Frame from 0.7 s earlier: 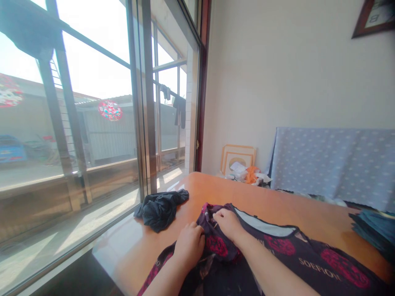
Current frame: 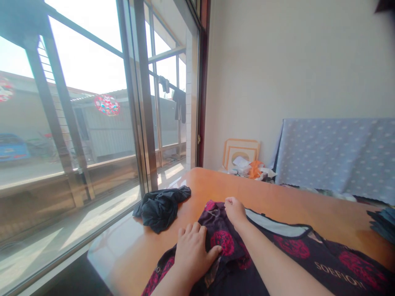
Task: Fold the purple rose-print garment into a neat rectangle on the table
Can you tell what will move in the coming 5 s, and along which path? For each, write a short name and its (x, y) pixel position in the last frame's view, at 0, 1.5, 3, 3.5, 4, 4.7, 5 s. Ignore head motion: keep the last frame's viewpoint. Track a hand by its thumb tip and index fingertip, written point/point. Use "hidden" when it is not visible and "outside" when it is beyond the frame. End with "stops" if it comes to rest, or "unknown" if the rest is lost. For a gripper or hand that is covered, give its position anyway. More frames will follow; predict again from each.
purple rose-print shirt: (241, 275) outside outside outside outside outside outside
left hand: (221, 247)/(209, 237) (228, 254)/(210, 235) unknown

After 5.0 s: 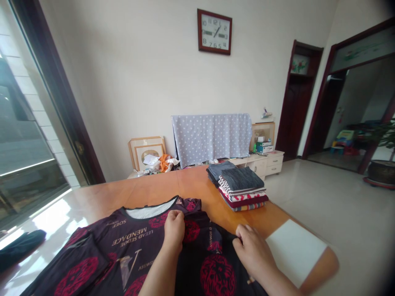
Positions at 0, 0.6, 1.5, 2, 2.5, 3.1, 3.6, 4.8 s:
purple rose-print shirt: (145, 265) (143, 257) (138, 258) (142, 266) (138, 266) (144, 252) (143, 248) (182, 236)
left hand: (183, 214)/(183, 215) (199, 219)/(199, 209) (192, 216)/(190, 208) (191, 221)/(191, 212) (191, 209)/(193, 207) (186, 216)/(186, 218) (188, 205)/(188, 206) (202, 188)/(201, 187)
right hand: (243, 240)/(240, 242) (203, 201)/(207, 208) (203, 194)/(204, 193) (222, 232)/(220, 230) (224, 222)/(225, 227) (218, 240)/(216, 242) (222, 243)/(218, 242) (225, 228)/(226, 231)

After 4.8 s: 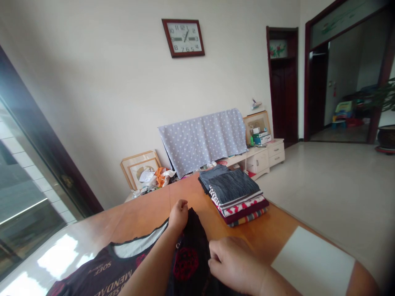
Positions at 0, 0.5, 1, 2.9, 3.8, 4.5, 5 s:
purple rose-print shirt: (167, 280) outside outside (147, 291) (139, 293) outside outside
left hand: (189, 206)/(190, 204) (184, 224)/(187, 219) outside/(100, 289) unknown
right hand: (214, 264)/(216, 268) (212, 277)/(212, 272) (200, 262)/(203, 266) (170, 198)/(171, 198) (169, 209)/(167, 206) outside outside

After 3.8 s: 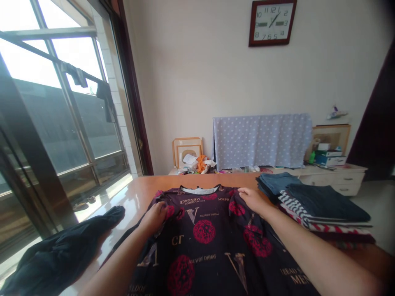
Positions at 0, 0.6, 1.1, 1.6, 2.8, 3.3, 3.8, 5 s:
purple rose-print shirt: (207, 247) (195, 289) (191, 293) outside (195, 255) (188, 293) (181, 283) (182, 281)
left hand: (165, 207)/(164, 203) outside outside outside outside unknown
right hand: (240, 194)/(235, 190) outside outside outside unknown

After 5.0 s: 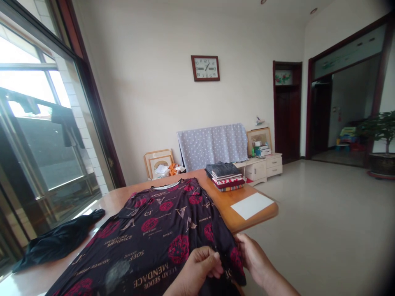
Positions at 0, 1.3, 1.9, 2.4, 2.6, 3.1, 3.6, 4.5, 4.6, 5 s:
purple rose-print shirt: (154, 234) (159, 231) (159, 229) (161, 232) (162, 233) (166, 232) (166, 232) (174, 222) (175, 224) (178, 229)
left hand: (216, 252)/(219, 268) (199, 254)/(203, 242) (199, 255)/(203, 242) (184, 245)/(187, 240) (150, 253)/(152, 249) (120, 236)/(122, 235) (126, 211)/(127, 213) (139, 195)/(141, 189) (141, 196)/(142, 188) (144, 197)/(142, 191)

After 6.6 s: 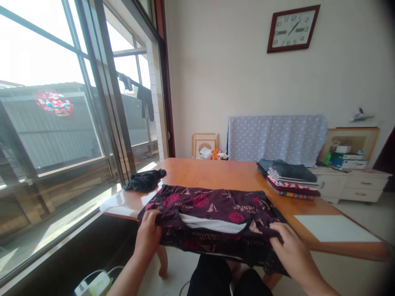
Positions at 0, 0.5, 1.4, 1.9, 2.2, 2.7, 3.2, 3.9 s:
purple rose-print shirt: (213, 218) (212, 219) (216, 216) (214, 203) (212, 194) (210, 198) (203, 195) (204, 194)
left hand: (156, 226)/(162, 214) (162, 234)/(163, 225) (174, 196)/(179, 183) (178, 182)/(180, 181) (184, 170)/(183, 168) (190, 174)/(187, 173) (233, 184)/(231, 185) (243, 192)/(242, 192)
right hand: (275, 234)/(270, 227) (275, 242)/(269, 236) (255, 203)/(249, 195) unknown

